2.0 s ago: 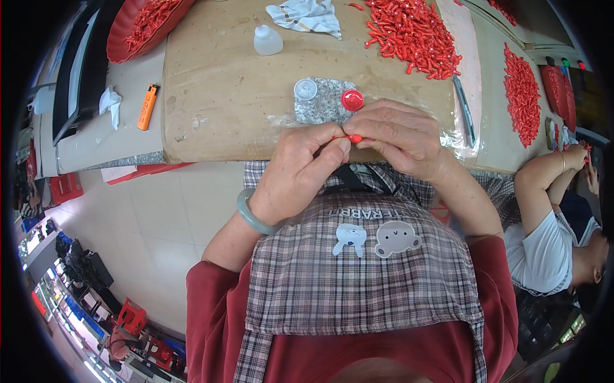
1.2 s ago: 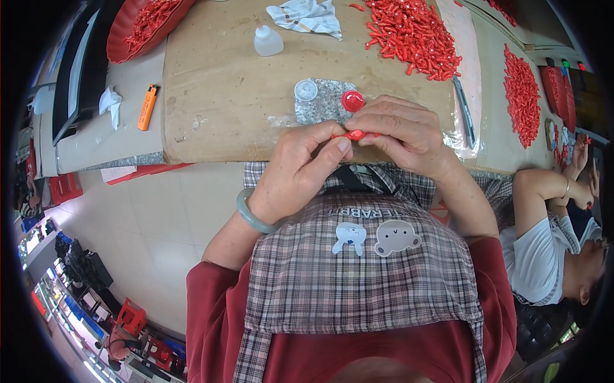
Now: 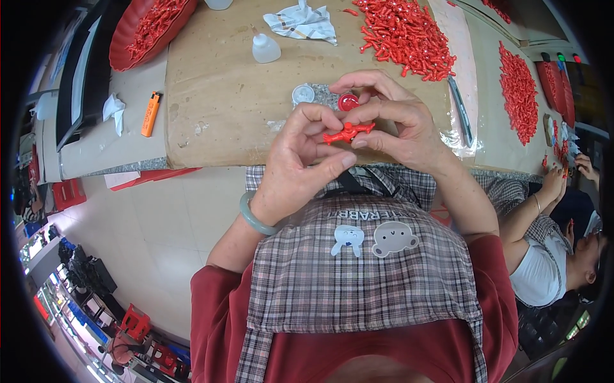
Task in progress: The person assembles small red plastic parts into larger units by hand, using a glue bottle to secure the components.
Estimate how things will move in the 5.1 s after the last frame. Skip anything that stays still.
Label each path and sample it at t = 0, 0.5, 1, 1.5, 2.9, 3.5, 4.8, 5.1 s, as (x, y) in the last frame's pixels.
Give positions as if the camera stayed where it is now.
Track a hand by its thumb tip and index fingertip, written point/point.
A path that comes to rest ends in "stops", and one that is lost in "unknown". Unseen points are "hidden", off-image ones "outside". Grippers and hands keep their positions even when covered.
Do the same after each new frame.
red plastic toy figure: (347, 132) (341, 135) (342, 134) (345, 135) (345, 133) (339, 127) stops
left hand: (349, 152)/(337, 124) (341, 143)/(320, 115) (345, 143)/(322, 114) (346, 143)/(323, 112) (347, 142)/(327, 112) (339, 137)/(334, 114) (340, 138)/(339, 115) (340, 137)/(338, 111)
right hand: (355, 143)/(344, 125) (354, 134)/(338, 119) (352, 132)/(345, 120) (350, 136)/(345, 122) (350, 138)/(347, 122) (350, 138)/(352, 115) (352, 137)/(357, 118) (354, 135)/(357, 116)

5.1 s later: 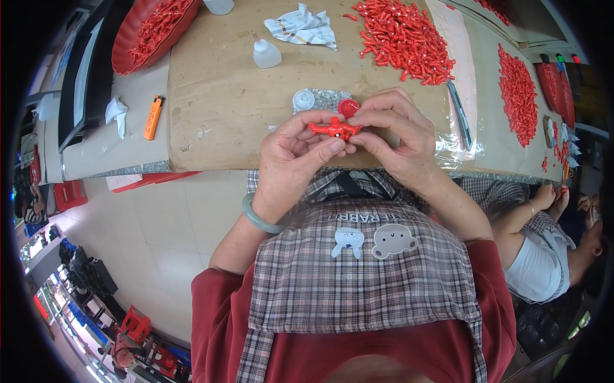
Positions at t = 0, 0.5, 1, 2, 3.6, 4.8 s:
red plastic toy figure: (337, 129) (339, 128) (341, 134) (352, 148) stops
left hand: (340, 142)/(338, 116) (337, 141)/(333, 118) (336, 144)/(339, 123) (346, 151)/(348, 147) unknown
right hand: (353, 139)/(356, 121) (354, 137)/(357, 119) (364, 126)/(356, 104) (359, 143)/(361, 135) (358, 148)/(360, 138) unknown

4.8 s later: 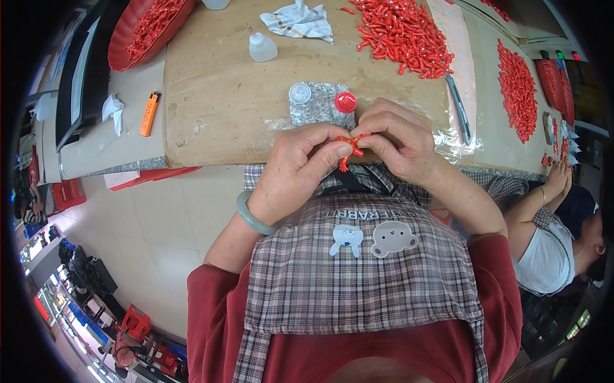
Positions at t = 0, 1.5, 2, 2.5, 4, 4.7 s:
red plastic toy figure: (351, 144) (351, 144) (353, 140) (349, 136) (338, 126) (336, 126)
left hand: (346, 147)/(348, 144) (347, 147)/(349, 143) (347, 146)/(350, 142) (347, 145)/(353, 131) (335, 133)/(340, 112) (335, 136)/(337, 111)

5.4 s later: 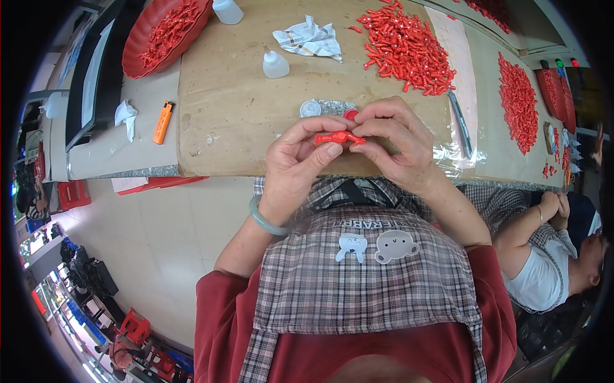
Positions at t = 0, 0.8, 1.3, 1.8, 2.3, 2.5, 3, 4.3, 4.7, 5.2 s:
red plastic toy figure: (340, 138) (338, 138) (253, 124) (231, 113) (234, 107) (234, 109) (222, 108) stops
small red plastic limb piece: (451, 16) (451, 16) (451, 16) (451, 16) (457, 18) (457, 18) (440, 42) (475, 48) (483, 51) (496, 59)
left hand: (339, 147)/(341, 124) (339, 148)/(340, 127) (255, 131)/(252, 118) (232, 116)/(228, 106) (234, 111)/(226, 95) (231, 113)/(224, 96) (219, 111)/(212, 96) (256, 153)/(269, 138) (258, 154)/(272, 138) (260, 157)/(274, 140)
right hand: (354, 146)/(359, 130) (353, 145)/(356, 128) (386, 132)/(391, 116) (470, 48)/(467, 39) (459, 24)/(457, 16) (459, 21)/(458, 18) (447, 45)/(436, 42) (475, 52)/(474, 50) (483, 57)/(484, 55) (493, 58)/(495, 57)

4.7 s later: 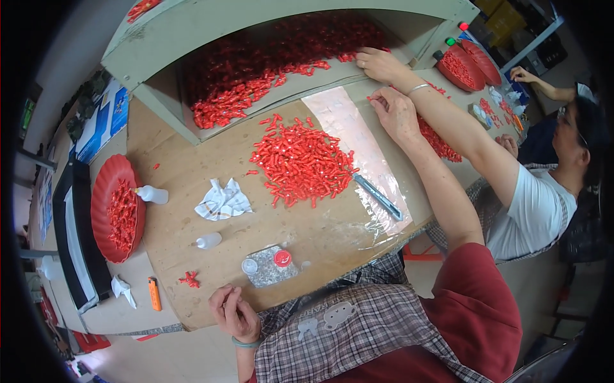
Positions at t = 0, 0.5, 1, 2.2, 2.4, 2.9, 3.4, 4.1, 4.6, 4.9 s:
small red plastic limb piece: (371, 99) (387, 97) (312, 67) (295, 274) (293, 287) stops
left hand: (233, 299)/(236, 288) (236, 300)/(238, 288) (237, 297)/(240, 288) (285, 284)/(278, 273) (291, 287)/(281, 276) (296, 292)/(289, 284) stops
right hand: (375, 103)/(376, 99) (385, 97)/(386, 95) (320, 76)/(316, 68) (310, 261)/(300, 259) (310, 271)/(299, 275) (311, 276)/(299, 282) (307, 278)/(300, 277) (308, 279)/(302, 276) (309, 278)/(303, 276) (309, 280)/(300, 268)

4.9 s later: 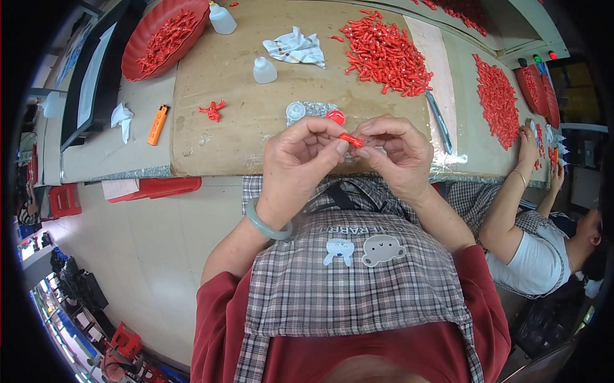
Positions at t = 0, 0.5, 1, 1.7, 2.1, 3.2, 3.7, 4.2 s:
right hand: (360, 149)/(362, 127) (358, 147)/(355, 134) (361, 146)/(353, 134) (359, 147)/(349, 132) (363, 142)/(356, 132) (363, 147)/(362, 138) stops

